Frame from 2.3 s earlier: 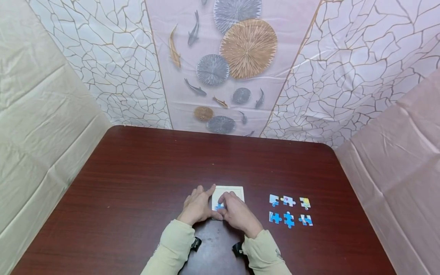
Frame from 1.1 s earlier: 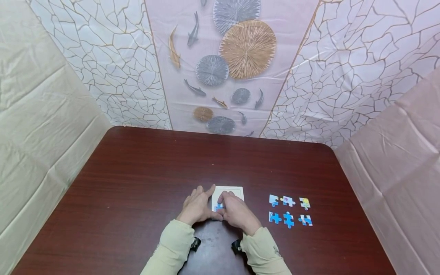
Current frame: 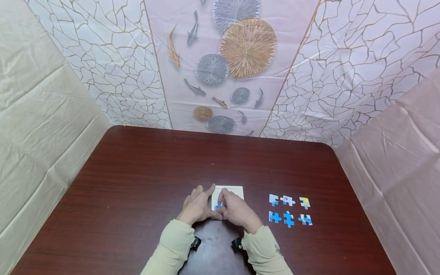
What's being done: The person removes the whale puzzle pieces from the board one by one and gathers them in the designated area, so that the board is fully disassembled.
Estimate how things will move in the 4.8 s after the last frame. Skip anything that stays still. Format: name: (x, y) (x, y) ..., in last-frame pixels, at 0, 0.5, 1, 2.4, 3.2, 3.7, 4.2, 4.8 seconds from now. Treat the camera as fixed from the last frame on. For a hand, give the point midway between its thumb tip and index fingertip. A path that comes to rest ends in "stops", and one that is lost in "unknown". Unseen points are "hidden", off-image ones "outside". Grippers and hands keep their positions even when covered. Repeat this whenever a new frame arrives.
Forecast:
blue and white corner puzzle piece: (218, 208) (219, 208) (222, 207) (271, 236) stops
right hand: (222, 205) (225, 204) (229, 203) (277, 230) (279, 229) (279, 230) (265, 216) (231, 206)

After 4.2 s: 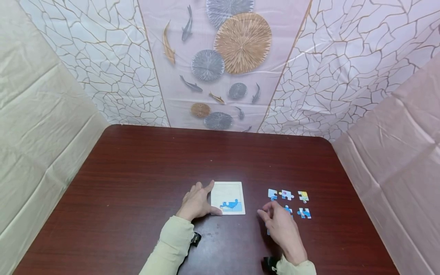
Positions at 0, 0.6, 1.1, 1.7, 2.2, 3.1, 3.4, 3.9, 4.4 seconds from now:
right hand: (264, 210) (230, 201) stops

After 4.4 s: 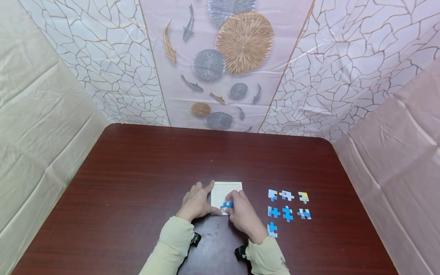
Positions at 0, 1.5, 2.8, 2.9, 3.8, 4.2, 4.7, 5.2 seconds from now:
blue whale belly edge puzzle piece: (228, 205) (272, 207) (289, 226) (289, 227) (288, 228) stops
right hand: (230, 205) (277, 207) (292, 224) (292, 224) (293, 226) (291, 225) (291, 227) (294, 218)

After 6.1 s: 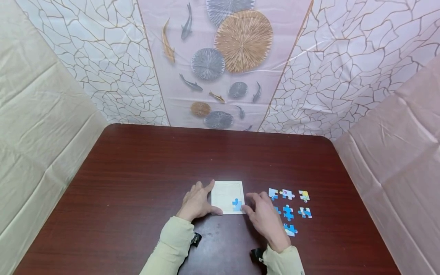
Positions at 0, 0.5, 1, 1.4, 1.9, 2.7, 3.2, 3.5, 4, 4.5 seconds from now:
blue whale body corner puzzle piece: (237, 205) (237, 205) (237, 205) (237, 204) (238, 203) (238, 205) (243, 201) (264, 198) (303, 208) (310, 223)
right hand: (248, 200) (240, 200) (240, 203) (240, 202) (240, 202) (243, 203) (248, 199) (269, 196) (309, 205) (318, 214)

